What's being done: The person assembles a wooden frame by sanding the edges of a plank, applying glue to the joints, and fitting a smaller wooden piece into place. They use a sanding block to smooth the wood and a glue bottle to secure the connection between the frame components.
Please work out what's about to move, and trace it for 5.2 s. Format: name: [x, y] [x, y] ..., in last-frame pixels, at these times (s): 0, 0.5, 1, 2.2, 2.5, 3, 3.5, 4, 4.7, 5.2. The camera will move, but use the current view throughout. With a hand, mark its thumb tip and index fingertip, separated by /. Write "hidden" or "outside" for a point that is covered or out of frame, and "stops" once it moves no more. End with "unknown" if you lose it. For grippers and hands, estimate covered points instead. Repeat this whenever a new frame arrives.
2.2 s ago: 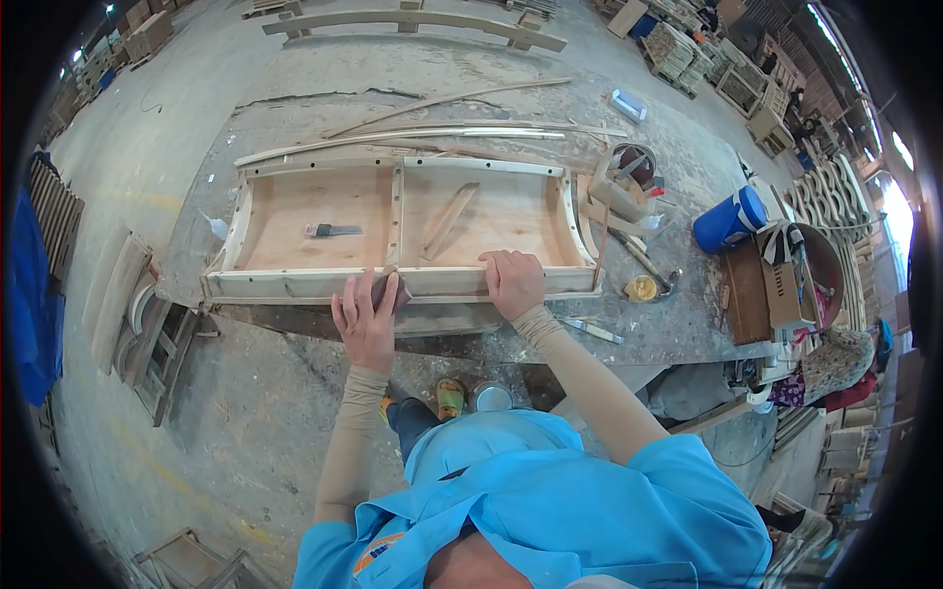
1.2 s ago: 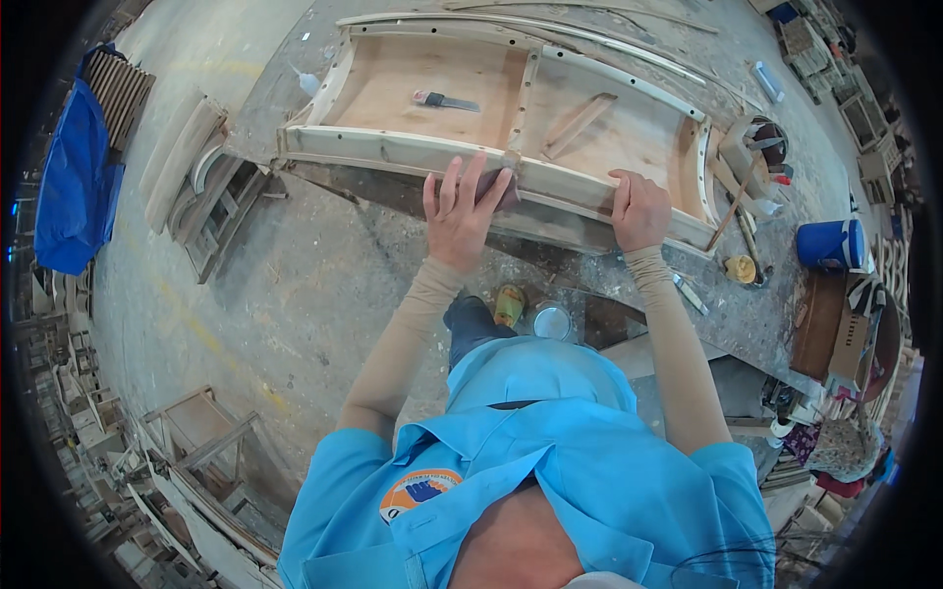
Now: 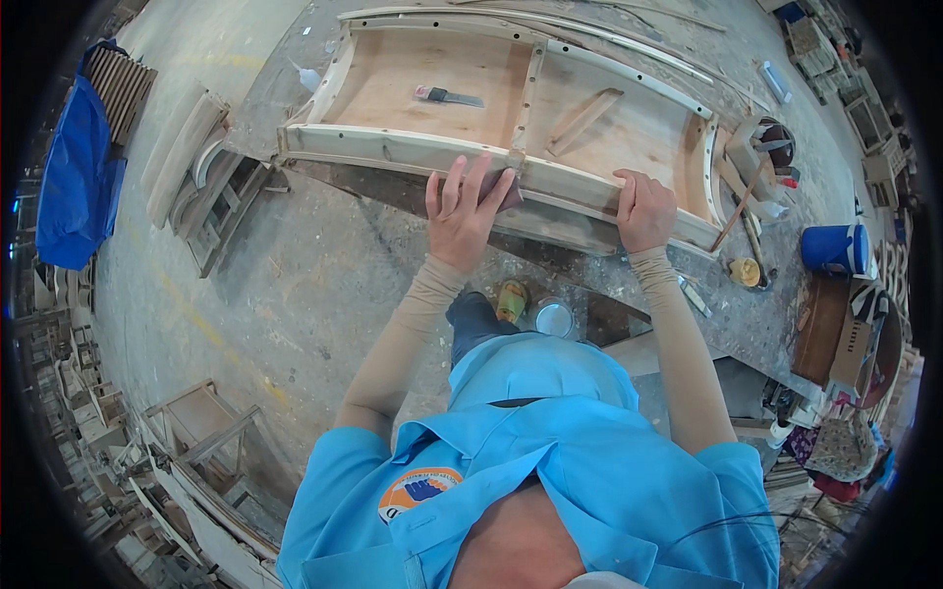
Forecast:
dark red sanding block: [498, 190] [498, 184] [482, 141] [370, 95] stops
white glue bottle with long nozzle: [308, 78] [308, 78] [308, 78] [308, 78] [308, 78] [301, 76] [260, 120] [252, 162] [383, 122] [444, 193]
thin flat wooden strip: [586, 121] [586, 121] [586, 121] [586, 121] [586, 121] [586, 121] [586, 121] [583, 124] [584, 129] [555, 160]
left hand: [492, 202]/[513, 170] [482, 195]/[505, 162] [472, 163]/[490, 124] [350, 74]/[359, 61] [300, 99]/[296, 84] [317, 82]/[310, 77] [272, 127]/[268, 122] [294, 167]/[281, 159] [415, 144]/[418, 134] [479, 214]/[477, 215]
right hand: [629, 179]/[622, 176] [626, 181]/[620, 176] [626, 184]/[622, 171] [522, 208]/[557, 172] [519, 209]/[556, 171] [508, 217]/[529, 174] [621, 149]/[617, 123] [615, 120]/[609, 113] [577, 148]/[562, 126] [548, 172]/[538, 149]

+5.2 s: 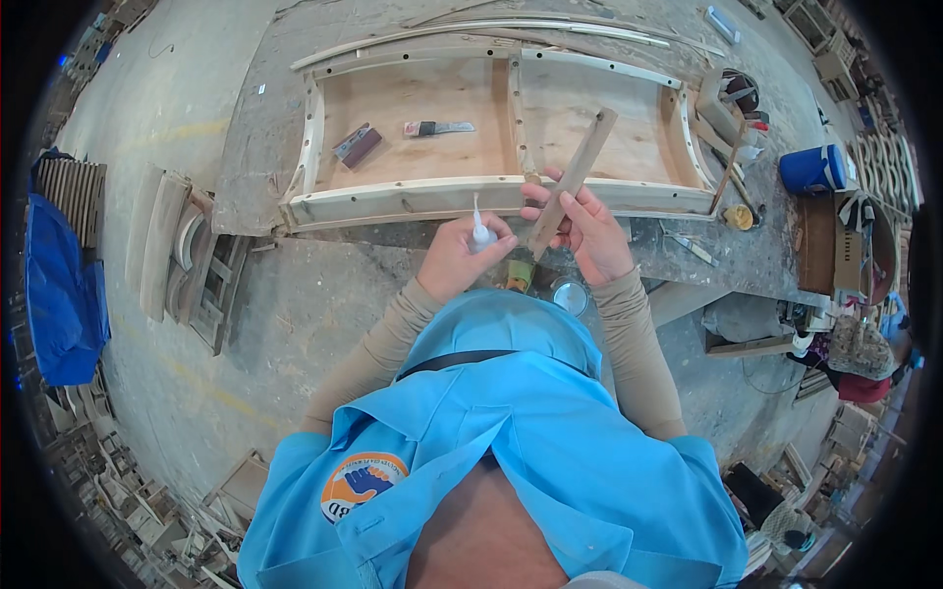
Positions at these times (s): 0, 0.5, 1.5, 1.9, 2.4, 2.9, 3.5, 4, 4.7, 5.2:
white glue bottle with long nozzle: [482, 237] [489, 249] [483, 227] [505, 242] [488, 266] [488, 262] [481, 251] [486, 233] [489, 232] [496, 236]
thin flat wooden strip: [573, 181] [567, 196] [597, 193] [609, 185] [570, 120] [589, 108] stops
left hand: [511, 243]/[508, 244] [513, 257]/[513, 256] [514, 228]/[519, 234] [535, 241]/[537, 241] [516, 257]/[502, 245] [506, 261]/[477, 240] [479, 247]/[456, 235] [478, 230]/[461, 221] [481, 229]/[462, 220] [491, 236]/[471, 221]
right hand: [566, 191]/[546, 168] [595, 175]/[577, 147] [598, 236]/[590, 205] [580, 202]/[568, 196] [555, 150]/[551, 149] [575, 119]/[566, 127] stops

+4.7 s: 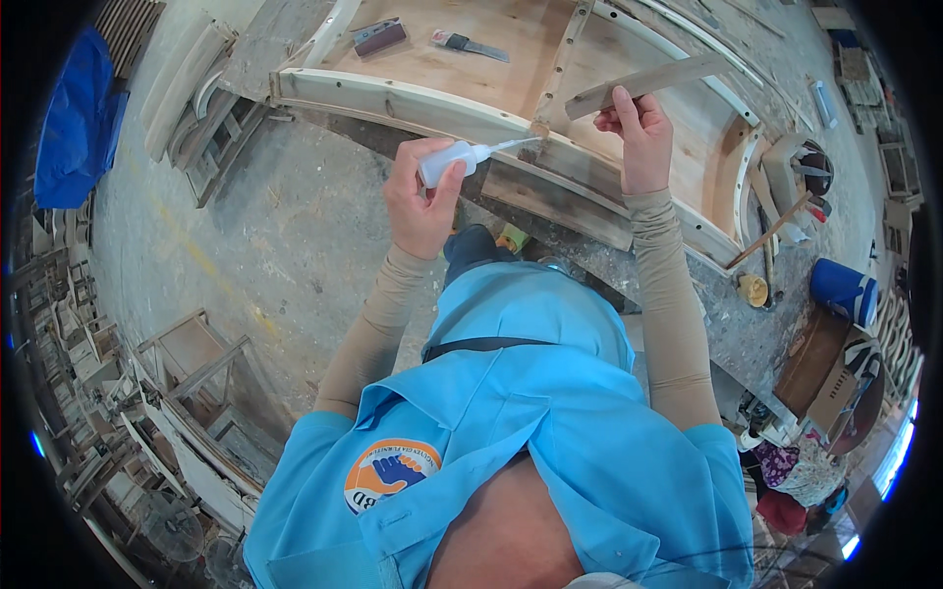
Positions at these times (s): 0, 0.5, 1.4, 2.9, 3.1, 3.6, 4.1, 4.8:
white glue bottle with long nozzle: [451, 162] [454, 169] [462, 184] [497, 171] [564, 195] [629, 294] [592, 341] [644, 361]
thin flat wooden strip: [645, 85] [644, 85] [645, 82] [633, 106] stops
left hand: [460, 161]/[443, 145] [467, 173]/[449, 148] [480, 191]/[465, 164] [464, 152]/[502, 165] [536, 171]/[568, 204] [437, 49]/[454, 34] [476, 26]/[494, 17] [679, 283]/[694, 285]
right hand: [619, 88]/[607, 92] [618, 88]/[606, 93] [616, 86]/[605, 91] [599, 157]/[592, 120] [607, 175]/[583, 156] [674, 272]/[654, 258] [632, 333]/[617, 320] [660, 351]/[659, 338]

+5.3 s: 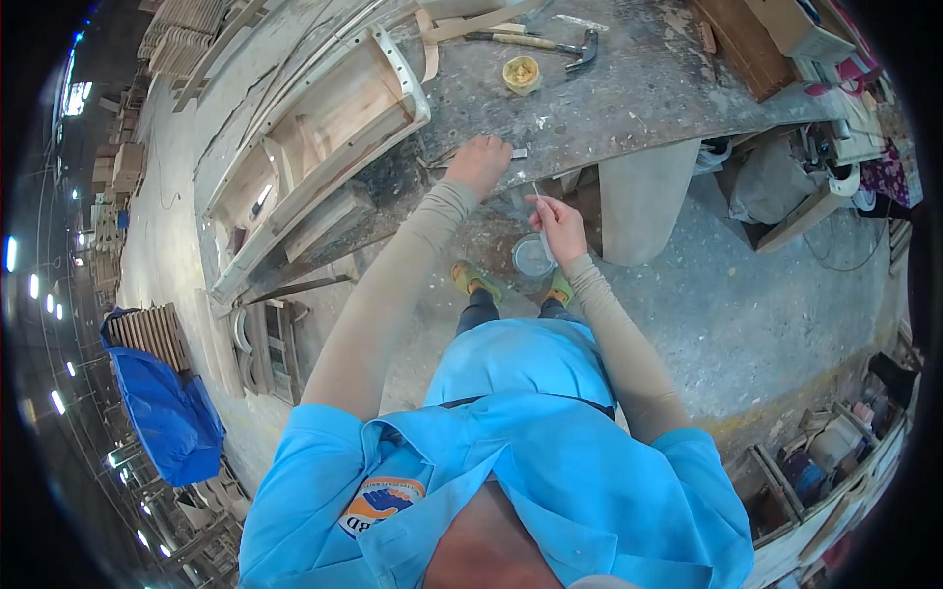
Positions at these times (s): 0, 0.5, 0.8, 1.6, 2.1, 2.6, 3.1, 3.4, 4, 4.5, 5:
white glue bottle with long nozzle: [545, 236] [533, 241] [514, 245] [514, 246] [511, 248] [508, 250] [504, 253] [373, 269] [269, 283] [269, 264] [267, 265]
long metal blade with taped grip: [501, 155] [479, 151] [438, 202] [438, 188] [445, 184] [406, 175] [467, 144] stops
left hand: [493, 169]/[498, 155] [475, 154]/[478, 142] [457, 201]/[451, 198] [472, 197]/[466, 195] [479, 202]/[469, 203] [459, 189]/[456, 185] [478, 223]/[492, 202] [372, 278]/[383, 241] [262, 282]/[266, 274] [262, 264]/[268, 257] [265, 263]/[262, 260]
right hand: [538, 202]/[526, 200] [520, 200]/[506, 201] [492, 202]/[481, 207] [489, 203]/[479, 210] [490, 207]/[488, 212] [513, 211]/[506, 216] [507, 199]/[488, 199] [367, 235]/[352, 235] [338, 217]/[319, 182] [333, 149]/[320, 131] [325, 155]/[319, 151]

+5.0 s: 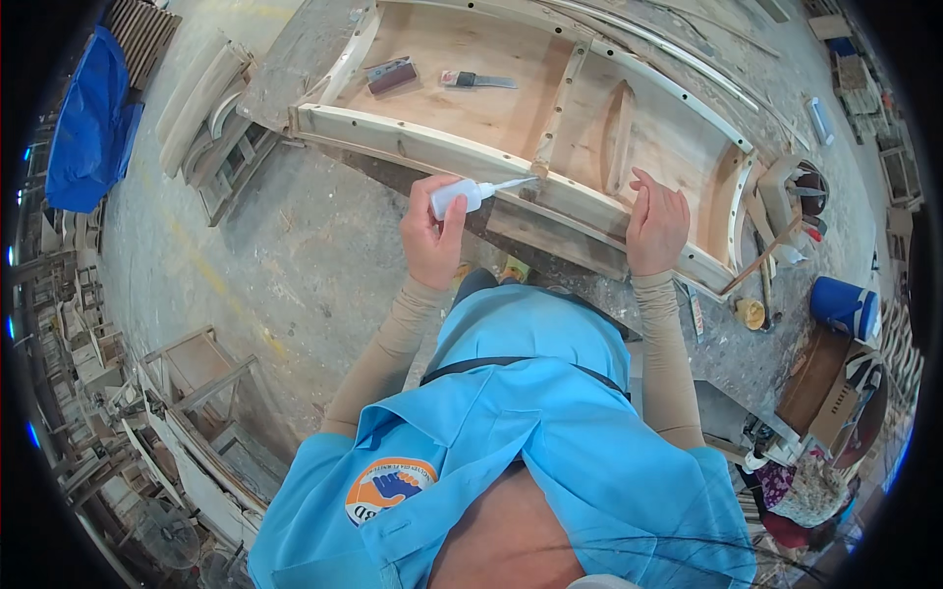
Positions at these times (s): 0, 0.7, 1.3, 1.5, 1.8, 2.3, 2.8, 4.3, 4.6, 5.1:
white glue bottle with long nozzle: [458, 197] [466, 196] [450, 202] [454, 195] [450, 199] [418, 188] [325, 147] [428, 212] [428, 210] [435, 207]
thin flat wooden strip: [622, 137] [622, 137] [622, 137] [622, 137] [622, 137] [622, 137] [622, 137] [603, 143] [639, 141] [634, 139]
left hand: [461, 194]/[453, 179] [466, 198]/[457, 182] [451, 199]/[442, 184] [455, 193]/[447, 178] [450, 196]/[443, 182] [402, 177]/[423, 177] [300, 138]/[327, 132] [399, 205]/[429, 197] [398, 203]/[427, 196] [406, 200]/[433, 193]
right hand: [642, 190]/[637, 171] [641, 191]/[636, 174] [641, 190]/[636, 175] [641, 190]/[636, 175] [642, 191]/[636, 175] [609, 133]/[600, 117] [673, 109]/[674, 102] [582, 158]/[572, 153] [602, 154]/[579, 149] [601, 154]/[593, 156]

